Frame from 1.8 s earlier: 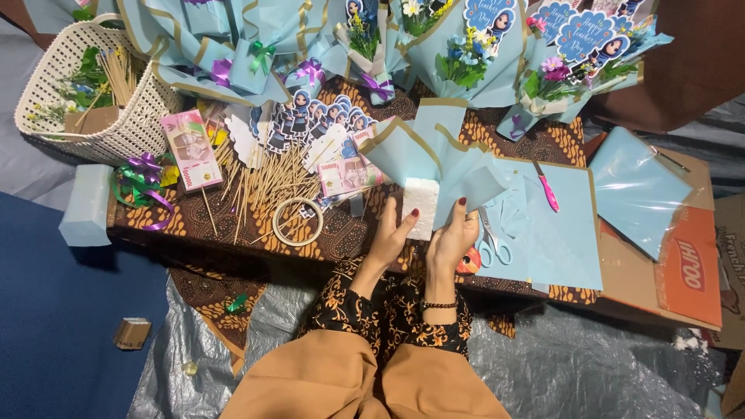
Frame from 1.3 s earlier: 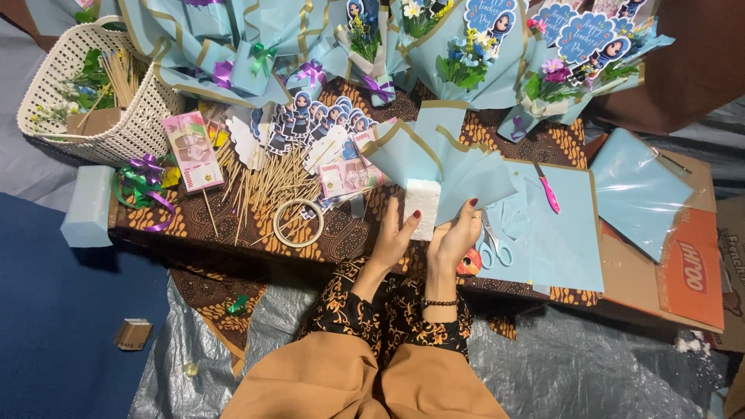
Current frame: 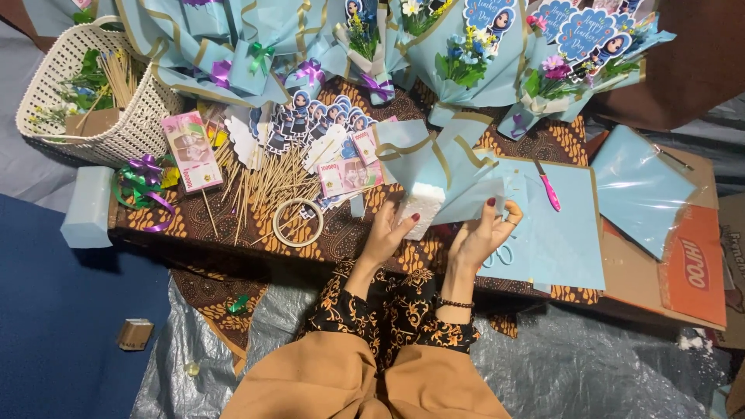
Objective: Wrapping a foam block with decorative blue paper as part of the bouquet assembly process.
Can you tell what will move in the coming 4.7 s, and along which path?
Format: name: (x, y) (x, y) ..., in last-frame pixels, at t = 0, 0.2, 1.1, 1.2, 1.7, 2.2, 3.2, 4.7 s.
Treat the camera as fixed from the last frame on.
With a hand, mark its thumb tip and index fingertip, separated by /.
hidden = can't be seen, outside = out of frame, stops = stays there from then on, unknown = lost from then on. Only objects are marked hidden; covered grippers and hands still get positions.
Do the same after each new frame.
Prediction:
white foam block with gold-edged blue paper attached: (427, 184) (426, 182) (419, 179) (420, 180) (419, 178) (410, 176) (406, 176) (403, 176)
folded light blue paper sheet: (475, 197) (475, 197) (471, 186) (473, 186) (469, 185) (459, 178) (456, 180) (447, 178)
left hand: (412, 223)/(408, 203) (415, 222)/(409, 200) (416, 218)/(407, 193) (419, 217)/(410, 190) (416, 215)/(410, 196) (409, 214)/(402, 194) (398, 215)/(395, 202) (405, 214)/(396, 195)
right hand: (495, 197)/(506, 203) (482, 196)/(517, 202) (440, 201)/(449, 195) (438, 203)/(450, 192) (438, 204)/(454, 190) (425, 207)/(435, 196) (429, 207)/(438, 193) (422, 205)/(421, 213)

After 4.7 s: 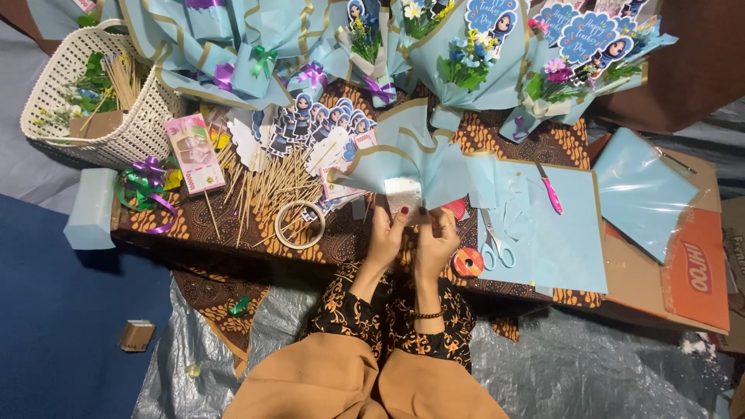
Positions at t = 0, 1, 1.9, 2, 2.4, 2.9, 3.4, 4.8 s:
left hand: (405, 217)/(396, 197) (405, 208)/(389, 183) (408, 210)/(391, 183) (404, 211)/(390, 188) (402, 214)/(387, 194) (403, 216)/(392, 197) (411, 222)/(396, 206) (425, 220)/(398, 212)
right hand: (422, 207)/(421, 215) (420, 212)/(426, 211) (423, 211)/(440, 199) (418, 210)/(441, 197) (417, 211)/(440, 200) (417, 214)/(430, 206) (415, 211)/(421, 209) (420, 211)/(416, 229)

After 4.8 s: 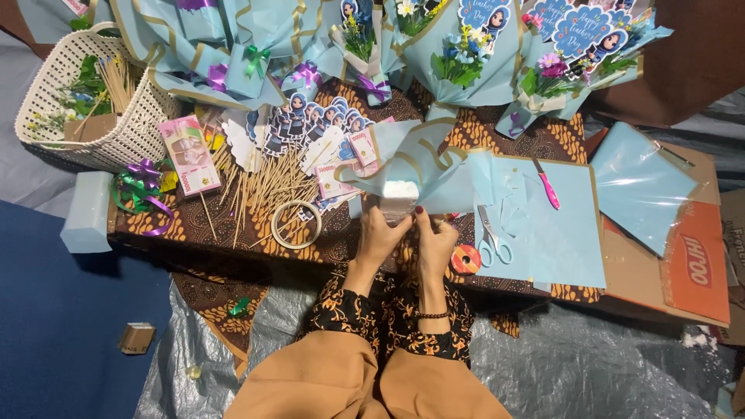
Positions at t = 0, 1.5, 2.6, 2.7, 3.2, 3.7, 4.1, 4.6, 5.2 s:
folded light blue paper sheet: (448, 189) (433, 178) (457, 181) (457, 181) (455, 180) (457, 183) (453, 187) (458, 197) (456, 196)
left hand: (424, 218)/(396, 210) (413, 213)/(382, 188) (429, 220)/(401, 196) (428, 219)/(401, 195) (422, 216)/(397, 187) (419, 214)/(393, 185) (415, 209)/(385, 181) (415, 219)/(401, 196) (417, 226)/(407, 205)
right hand: (418, 209)/(415, 228) (409, 210)/(412, 207) (436, 206)/(435, 207) (438, 207)/(439, 207) (437, 204)/(446, 200) (446, 200)/(462, 191) (428, 207)/(465, 191) (476, 192)/(492, 199) (463, 204)/(469, 191)

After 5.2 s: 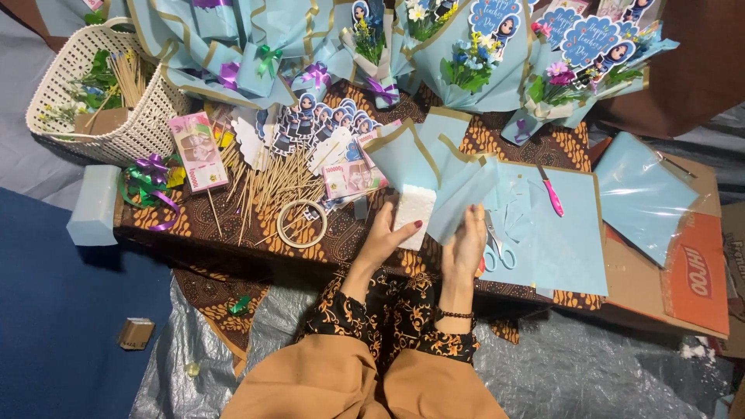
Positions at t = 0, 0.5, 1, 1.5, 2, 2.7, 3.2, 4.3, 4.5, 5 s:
white foam block with gold-edged blue paper attached: (418, 186) (422, 190) (392, 178) (396, 188) stops
folded light blue paper sheet: (461, 200) (463, 205) (451, 204) (434, 209) (425, 213) (393, 198) (396, 200) (412, 214) (415, 215) (423, 218)
left hand: (421, 229)/(412, 208) (420, 228)/(415, 209) (404, 203)/(377, 186) (392, 209)/(392, 201) (415, 219)/(409, 204) (386, 201)/(390, 202) (389, 203)/(393, 202) (399, 210)/(390, 204) (401, 211)/(392, 202) (405, 219)/(413, 210)
right hand: (468, 208)/(474, 195) (465, 207)/(472, 202) (449, 208)/(462, 200) (429, 208)/(449, 202) (436, 203)/(442, 194) (427, 209)/(440, 189) (415, 218)/(422, 195) (423, 215)/(428, 212) (427, 211)/(432, 205) (447, 210)/(432, 217)

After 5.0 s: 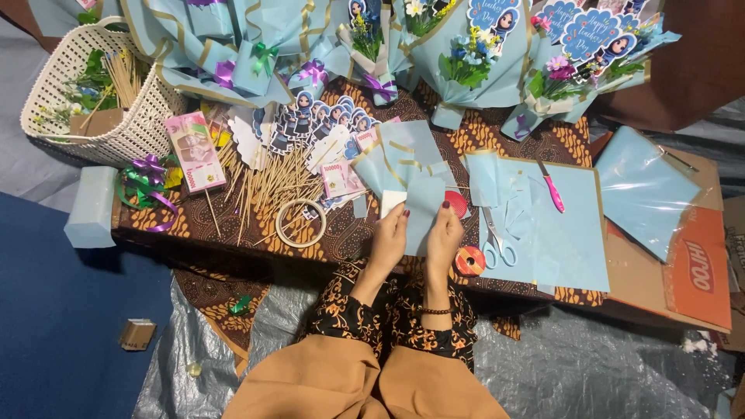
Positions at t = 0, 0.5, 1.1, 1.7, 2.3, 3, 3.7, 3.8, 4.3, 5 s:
folded light blue paper sheet: (423, 214) (429, 218) (430, 222) (414, 211) (409, 211) (466, 192) (441, 189) (447, 190) (448, 189) (455, 193)
left hand: (405, 215)/(412, 206) (427, 217)/(411, 237) (417, 224)/(418, 217) (408, 214)/(406, 220) (388, 218)/(376, 201) (412, 214)/(398, 195) (412, 218)/(401, 198) (412, 222)/(404, 202) (419, 223)/(415, 213) (421, 226)/(415, 214)
right hand: (447, 206)/(431, 213) (451, 205)/(440, 218) (447, 202)/(448, 203) (415, 216)/(421, 213) (413, 216)/(412, 215) (461, 195)/(467, 203) (428, 199)/(435, 197) (430, 201)/(438, 199) (432, 205)/(444, 196) (439, 208)/(449, 197)

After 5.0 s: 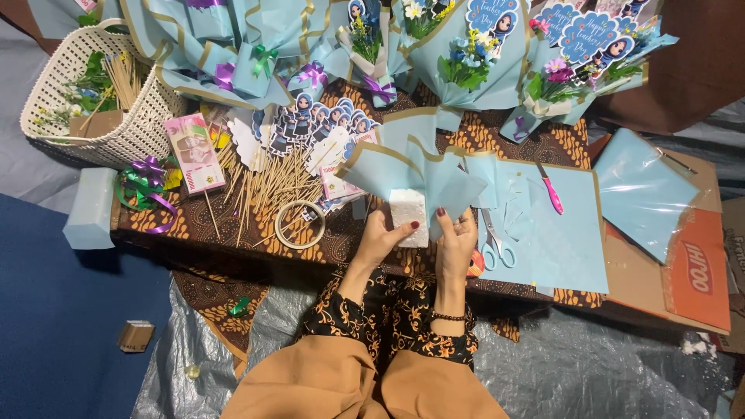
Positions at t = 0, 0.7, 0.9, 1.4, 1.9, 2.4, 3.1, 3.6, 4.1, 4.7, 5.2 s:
folded light blue paper sheet: (454, 194) (456, 190) (447, 183) (441, 186) (449, 186) (441, 187) (433, 187) (428, 187) (426, 188) (453, 201) (449, 211)
left hand: (420, 227)/(414, 215) (423, 226)/(416, 215) (418, 220)/(410, 212) (417, 219)/(410, 209) (415, 220)/(410, 208) (415, 218)/(410, 203) (413, 219)/(411, 200) (406, 215)/(401, 191) (412, 215)/(398, 188) (404, 220)/(400, 199) (401, 219)/(395, 194)
right hand: (438, 210)/(448, 198) (446, 206)/(456, 199) (438, 208)/(448, 201) (421, 214)/(431, 209) (439, 209)/(446, 207) (426, 209)/(438, 204) (422, 214)/(428, 206) (430, 212)/(420, 204) (413, 218)/(417, 202) (446, 208)/(456, 205) (442, 216)/(452, 205)

